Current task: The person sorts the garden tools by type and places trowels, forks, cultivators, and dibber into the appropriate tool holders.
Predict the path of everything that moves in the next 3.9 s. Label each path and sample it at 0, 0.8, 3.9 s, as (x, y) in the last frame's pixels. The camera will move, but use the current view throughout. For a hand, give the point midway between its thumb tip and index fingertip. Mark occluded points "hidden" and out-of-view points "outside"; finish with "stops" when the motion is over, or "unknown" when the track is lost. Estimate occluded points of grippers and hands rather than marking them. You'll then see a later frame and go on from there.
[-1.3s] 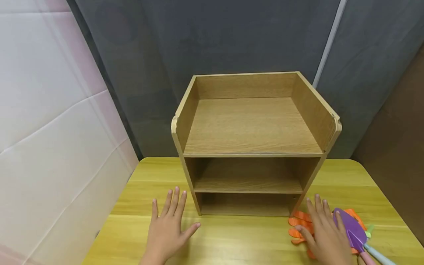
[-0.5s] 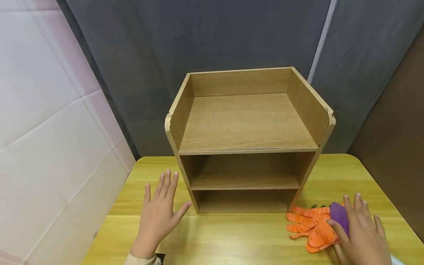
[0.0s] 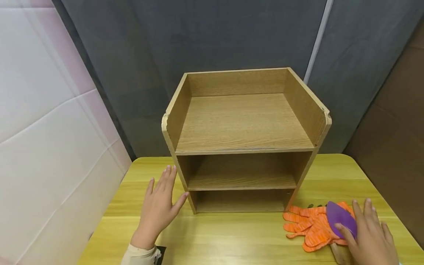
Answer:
right hand: (335, 208) (345, 217) (339, 240)

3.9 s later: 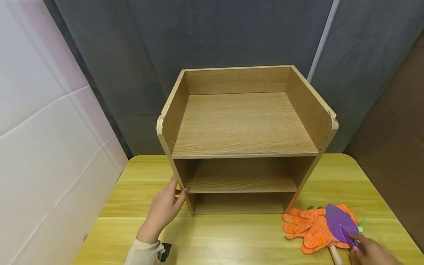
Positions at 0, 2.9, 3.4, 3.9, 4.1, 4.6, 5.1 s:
purple trowel with pink handle: (350, 240) hidden hidden hidden (333, 238) (317, 226) (289, 217)

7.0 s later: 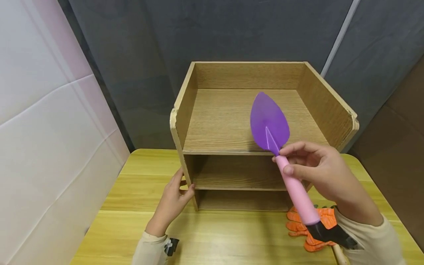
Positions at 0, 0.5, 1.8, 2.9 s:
purple trowel with pink handle: (276, 151) (260, 135) (228, 118) (222, 118)
right hand: (272, 162) (253, 146) (217, 128) (210, 126)

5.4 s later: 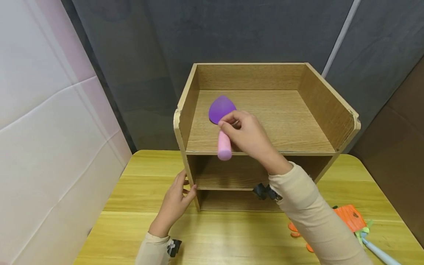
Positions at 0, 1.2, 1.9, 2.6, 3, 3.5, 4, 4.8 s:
right hand: (211, 125) (246, 132) (292, 154) (327, 175) (332, 183) (333, 195) (335, 203) (333, 218)

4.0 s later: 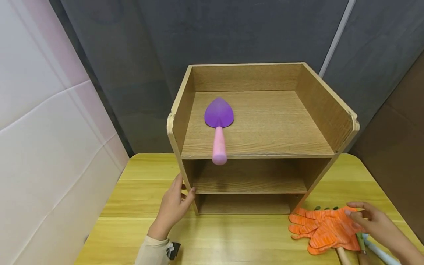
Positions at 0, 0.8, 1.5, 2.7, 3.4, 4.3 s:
right hand: (336, 205) (334, 220) (335, 224) (330, 224) (331, 223) (334, 220)

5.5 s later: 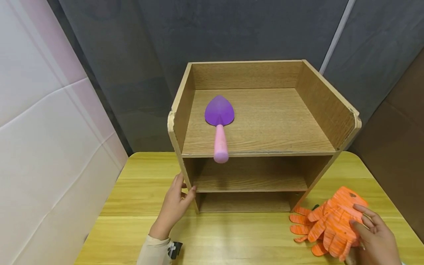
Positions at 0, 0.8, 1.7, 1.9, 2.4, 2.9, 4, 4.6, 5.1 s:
orange gardening glove: (338, 219) (332, 219) (323, 216) (321, 215) (303, 210) (284, 203) (250, 187) (237, 182) (233, 176)
right hand: (340, 206) (338, 206) (329, 208) (327, 208) (307, 201) (286, 192) (250, 175) (235, 169) (231, 160)

